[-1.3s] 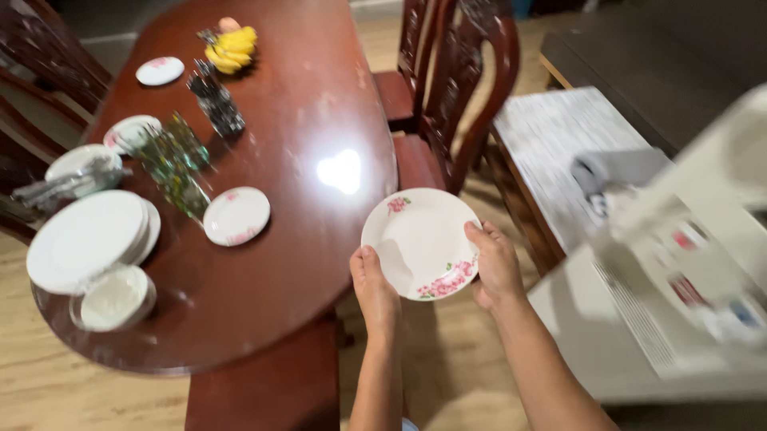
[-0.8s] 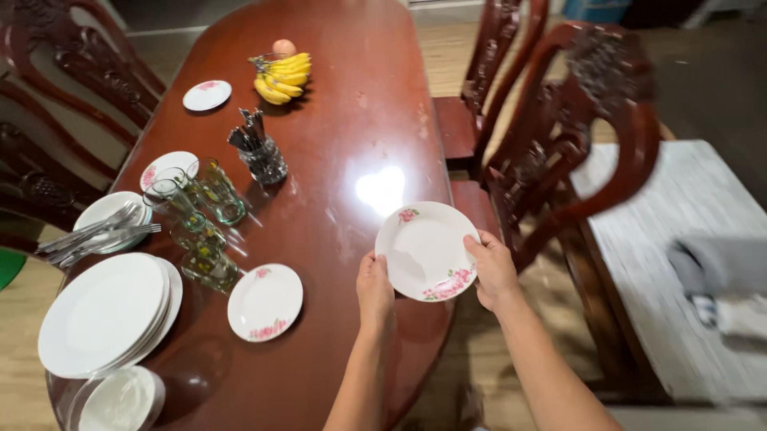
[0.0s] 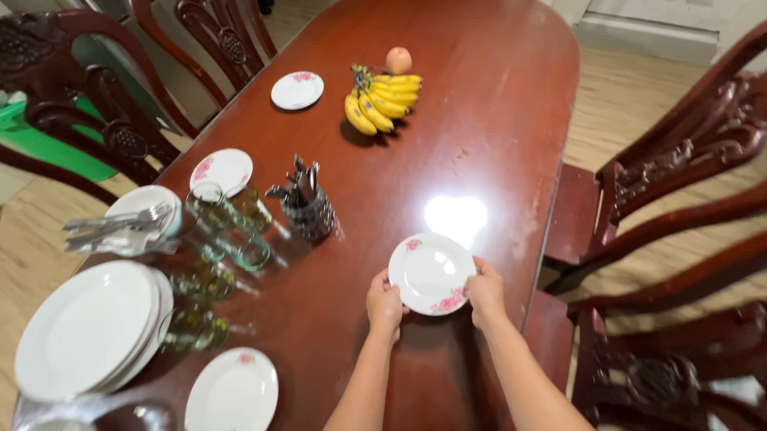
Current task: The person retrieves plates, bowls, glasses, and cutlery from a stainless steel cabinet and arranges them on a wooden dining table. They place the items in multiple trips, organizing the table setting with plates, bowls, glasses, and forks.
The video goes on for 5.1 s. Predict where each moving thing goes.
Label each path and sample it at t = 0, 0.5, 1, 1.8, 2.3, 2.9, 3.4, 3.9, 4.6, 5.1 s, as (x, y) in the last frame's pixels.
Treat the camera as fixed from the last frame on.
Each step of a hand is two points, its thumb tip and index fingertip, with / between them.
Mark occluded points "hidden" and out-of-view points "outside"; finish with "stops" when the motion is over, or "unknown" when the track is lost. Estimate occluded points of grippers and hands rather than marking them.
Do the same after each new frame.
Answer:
small white plate with pink flowers: (431, 274) (418, 266) (417, 267) (378, 238) stops
large plain white plate: (86, 328) (86, 328) (86, 328) (86, 328) (86, 328) (116, 305) (122, 313) (125, 313) (98, 317) (209, 391)
left hand: (396, 287)/(396, 274) (386, 288)/(381, 268) (384, 286)/(375, 270) (196, 316)/(184, 298) (17, 352)/(5, 338) (72, 343)/(52, 341) (68, 350)/(58, 354) (77, 355)/(80, 353) outside outside
right hand: (467, 285)/(469, 258) (455, 277)/(457, 252) (455, 274)/(459, 250) (251, 279)/(252, 255) (100, 324)/(126, 294) (142, 312)/(171, 285) (157, 305)/(189, 283) (162, 314)/(177, 293) (179, 308)/(204, 270) (278, 380)/(294, 338)

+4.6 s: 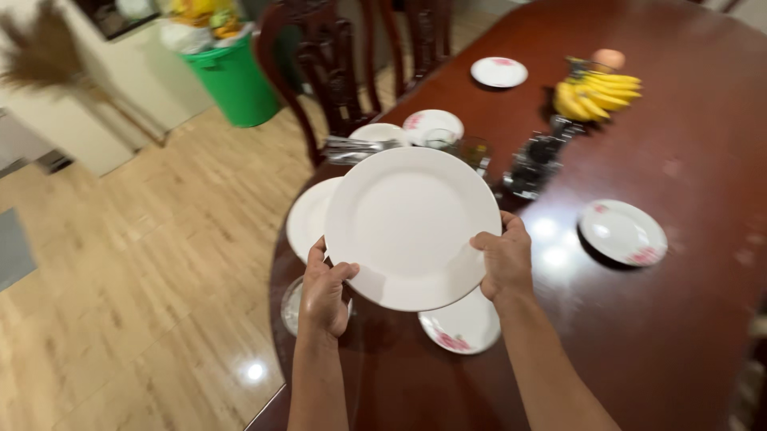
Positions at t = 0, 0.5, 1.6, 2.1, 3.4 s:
large plain white plate: (412, 227) (480, 315) (380, 366) (378, 369) (347, 346)
large plain white plate: (312, 219) (312, 219) (312, 219) (312, 219) (329, 220)
left hand: (352, 269)/(335, 237) (411, 333)/(405, 327) (334, 394)/(331, 395) (332, 396)/(312, 394) (298, 242)/(277, 244)
right hand: (473, 238)/(489, 214) (548, 324)/(556, 294) (431, 357)/(434, 334) (431, 360)/(435, 337) (365, 245)/(382, 230)

